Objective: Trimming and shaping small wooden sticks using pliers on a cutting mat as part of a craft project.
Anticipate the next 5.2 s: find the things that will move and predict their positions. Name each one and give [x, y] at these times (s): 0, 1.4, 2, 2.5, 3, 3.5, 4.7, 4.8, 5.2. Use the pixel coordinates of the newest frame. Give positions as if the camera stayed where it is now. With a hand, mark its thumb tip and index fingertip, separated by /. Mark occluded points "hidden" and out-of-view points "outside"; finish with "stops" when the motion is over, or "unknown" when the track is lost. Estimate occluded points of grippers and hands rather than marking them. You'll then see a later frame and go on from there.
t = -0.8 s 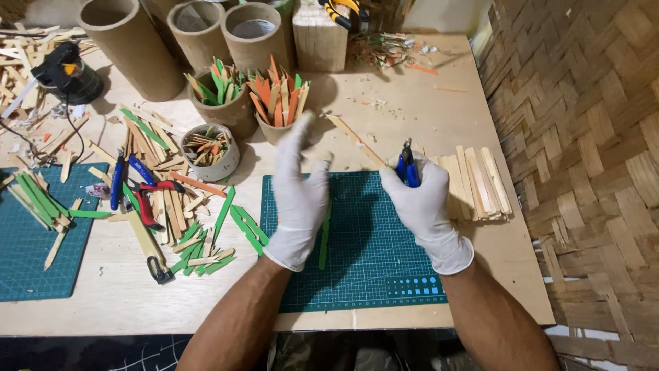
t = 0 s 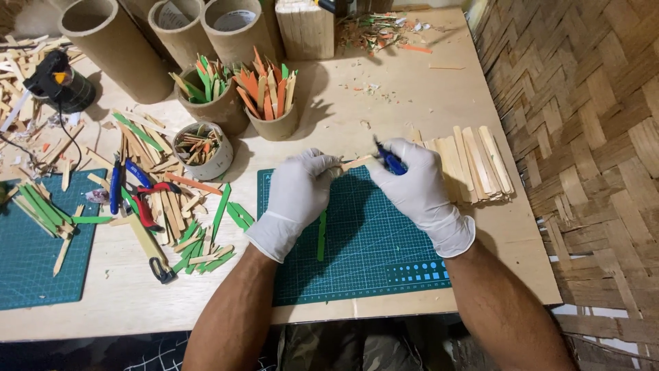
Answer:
blue-handled cutting pliers: [389, 159] [366, 170] [365, 170] [367, 168] [366, 169] [365, 171] [362, 168] [364, 168] [410, 135]
plain wooden craft stick: [354, 163] [344, 144] [346, 145] [345, 143] [345, 144] [344, 146] [341, 142] [338, 140] [370, 156]
left hand: [338, 167]/[342, 170] [340, 159]/[341, 143] [343, 159]/[343, 145] [343, 158]/[345, 146] [344, 159]/[344, 144] [343, 160]/[343, 147] [339, 156]/[339, 144] [338, 155]/[338, 144] [363, 171]/[364, 164]
right hand: [368, 157]/[376, 160] [351, 162]/[370, 190] [352, 161]/[372, 191] [352, 159]/[369, 190] [353, 158]/[369, 188] [356, 162]/[372, 190] [356, 167]/[362, 172] [357, 167]/[362, 151] [379, 142]/[386, 142]

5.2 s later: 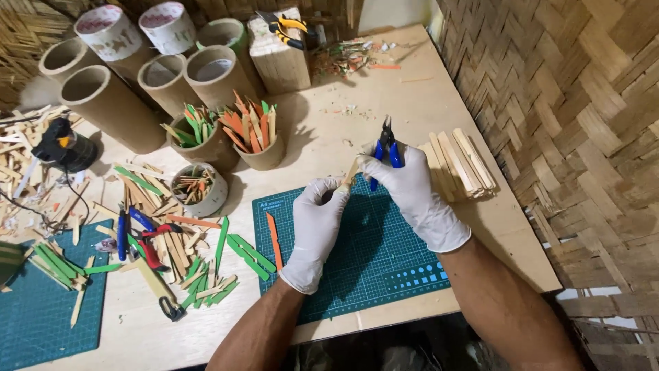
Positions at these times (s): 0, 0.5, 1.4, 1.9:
blue-handled cutting pliers: [386, 147] [378, 153] [389, 145] [405, 138]
plain wooden craft stick: [352, 172] [349, 183] [367, 190] [367, 190]
orange craft stick: hidden [352, 183] [351, 176] [349, 165]
left hand: [349, 187]/[349, 180] [362, 194]/[353, 190] [348, 191]/[342, 171] [347, 181]/[336, 165]
right hand: [359, 158]/[365, 157] [350, 167]/[360, 161] [366, 157]/[371, 153] [374, 147]/[378, 142]

